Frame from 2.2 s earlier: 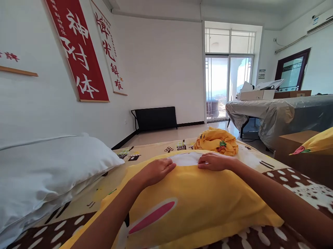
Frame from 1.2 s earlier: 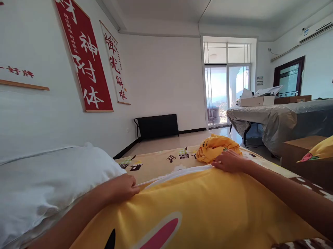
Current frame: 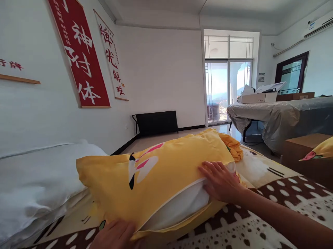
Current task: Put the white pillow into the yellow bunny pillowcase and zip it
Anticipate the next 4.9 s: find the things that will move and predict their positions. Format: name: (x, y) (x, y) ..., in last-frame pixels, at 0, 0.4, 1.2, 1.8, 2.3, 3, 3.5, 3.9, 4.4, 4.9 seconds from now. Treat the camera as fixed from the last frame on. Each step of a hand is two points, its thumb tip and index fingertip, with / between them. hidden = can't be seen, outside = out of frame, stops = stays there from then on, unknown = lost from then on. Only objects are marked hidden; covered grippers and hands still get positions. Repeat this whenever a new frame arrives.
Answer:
yellow bunny pillowcase: (161, 180) (154, 187) (155, 187) (162, 181) (157, 190) (156, 186) (160, 185) stops
white pillow insert: (180, 206) (180, 207) (187, 199) (182, 199) (185, 217) (175, 204) (182, 202) (159, 204) (182, 206) (174, 213)
right hand: (207, 181)/(200, 168) (191, 175)/(187, 172) (208, 168)/(202, 170) (213, 182)/(212, 185) (200, 183)/(200, 182) (204, 190)/(211, 187) (216, 194)/(217, 197) (211, 193)/(213, 195) (213, 197)/(216, 199) (211, 201)/(214, 199)

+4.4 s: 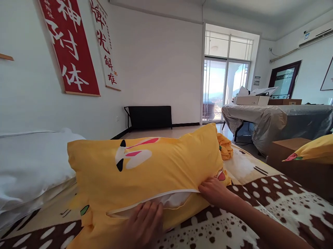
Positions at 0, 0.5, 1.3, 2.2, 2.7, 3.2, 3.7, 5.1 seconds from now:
yellow bunny pillowcase: (148, 180) (147, 180) (148, 180) (152, 173) (151, 175) (151, 181) (153, 176) (168, 200)
white pillow insert: (169, 201) (160, 207) (153, 204) (169, 186) (166, 191) (178, 195) (161, 190) (157, 169)
left hand: (160, 217)/(164, 204) (164, 227)/(171, 220) (166, 219)/(172, 211) (158, 190)/(165, 187) (168, 209)/(171, 196) (166, 206)/(171, 198) (156, 204)/(159, 200) (101, 184)/(105, 184)
right hand: (201, 192)/(203, 194) (198, 196)/(202, 194) (199, 196)/(203, 194) (198, 188)/(192, 188) (196, 182)/(197, 185) (193, 188)/(198, 193) (195, 185)/(197, 189) (206, 174)/(203, 173)

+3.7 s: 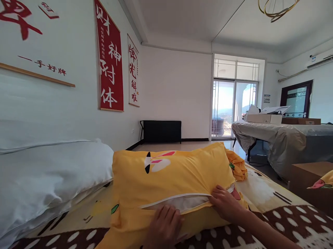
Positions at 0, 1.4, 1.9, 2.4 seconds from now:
yellow bunny pillowcase: (172, 188) (186, 214) (188, 207) (191, 202)
white pillow insert: (180, 203) (175, 181) (190, 174) (193, 169)
left hand: (175, 216)/(178, 213) (130, 190)/(132, 191) (136, 171)/(135, 177) (138, 155)/(138, 156)
right hand: (211, 203)/(213, 208) (222, 192)/(219, 191) (224, 184)/(222, 183) (230, 174)/(226, 178)

